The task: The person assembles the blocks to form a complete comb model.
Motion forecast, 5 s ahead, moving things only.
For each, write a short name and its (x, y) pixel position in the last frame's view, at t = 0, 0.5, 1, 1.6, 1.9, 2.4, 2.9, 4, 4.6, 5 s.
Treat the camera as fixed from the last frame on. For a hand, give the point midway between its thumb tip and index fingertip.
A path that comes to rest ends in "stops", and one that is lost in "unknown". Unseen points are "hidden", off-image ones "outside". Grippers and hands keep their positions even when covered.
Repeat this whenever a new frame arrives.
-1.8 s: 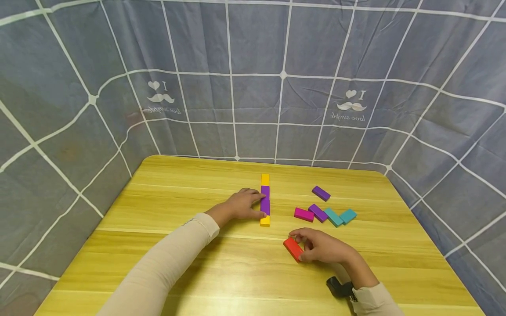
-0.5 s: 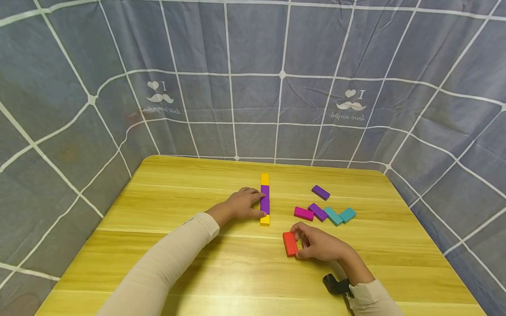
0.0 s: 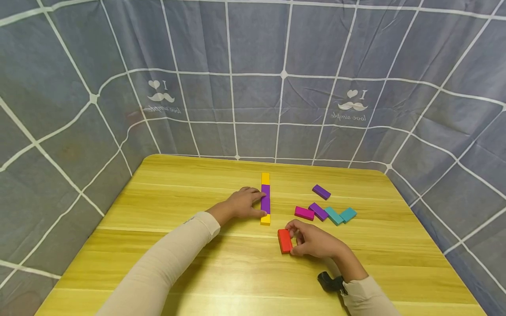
red block: (285, 241) (274, 238) (267, 236) stops
right hand: (285, 243) (274, 240) (268, 238) (266, 237) (263, 236) (264, 235) (264, 235) (295, 213) (302, 212) (301, 216)

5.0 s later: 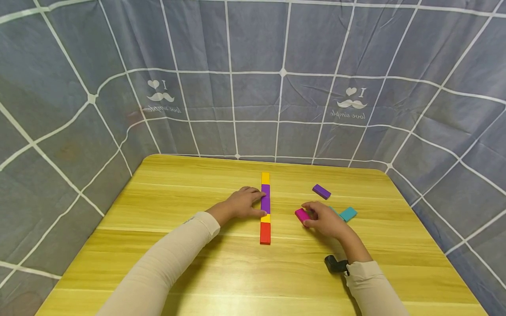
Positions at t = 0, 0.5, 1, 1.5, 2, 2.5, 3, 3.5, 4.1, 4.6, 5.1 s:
magenta block: (304, 217) (300, 220) (300, 222) (299, 223) (298, 225) (295, 227) (286, 232) (280, 234) (273, 243) (269, 251) (267, 254)
right hand: (301, 215) (298, 220) (298, 221) (299, 225) (298, 226) (295, 229) (286, 232) (280, 236) (272, 244) (268, 253) (265, 256)

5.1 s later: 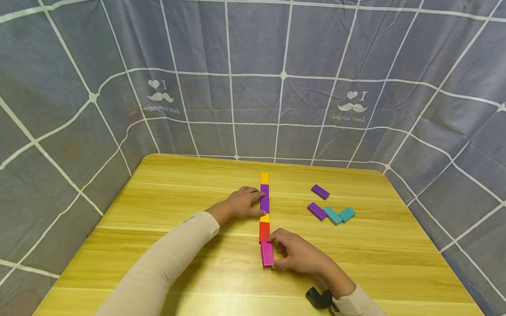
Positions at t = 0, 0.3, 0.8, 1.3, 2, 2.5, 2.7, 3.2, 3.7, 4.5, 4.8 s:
right hand: (265, 256) (266, 257) (265, 258) (261, 256) (261, 257) (262, 256) (262, 256) (273, 238) (296, 212) (314, 198) (317, 192)

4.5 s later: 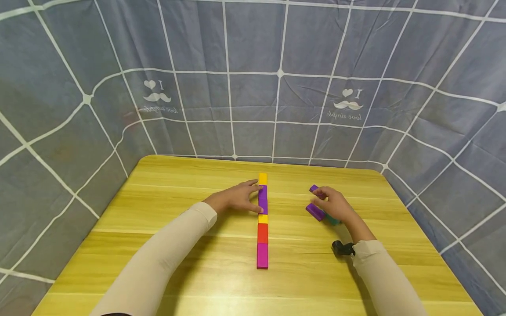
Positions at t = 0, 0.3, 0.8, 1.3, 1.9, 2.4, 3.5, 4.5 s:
dark purple block: (318, 191) (318, 191) (318, 191) (318, 190) (317, 189) (312, 187) (292, 182) (278, 179)
right hand: (311, 198) (315, 192) (317, 187) (315, 190) (316, 189) (311, 186) (290, 182) (277, 178)

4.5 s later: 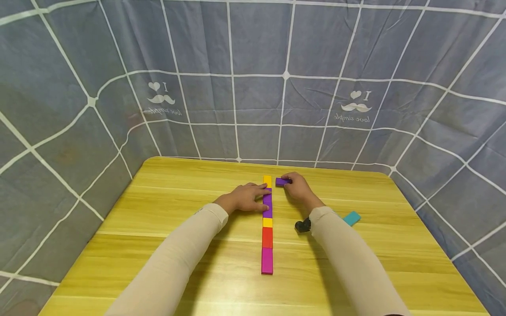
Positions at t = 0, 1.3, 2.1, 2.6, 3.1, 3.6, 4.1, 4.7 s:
right hand: (282, 181) (278, 181) (287, 177) (302, 183) (314, 195) (338, 205) (348, 214) (351, 221)

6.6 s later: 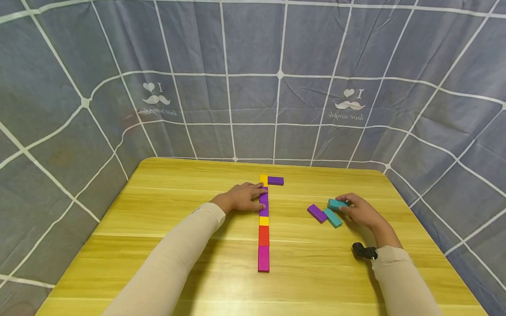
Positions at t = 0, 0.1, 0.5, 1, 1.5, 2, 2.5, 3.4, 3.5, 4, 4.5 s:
teal block: (338, 205) (336, 204) (330, 200) (319, 196) (307, 194) (292, 191) (284, 189) (279, 192) stops
right hand: (336, 204) (335, 203) (328, 199) (318, 195) (305, 193) (290, 190) (282, 188) (278, 190) stops

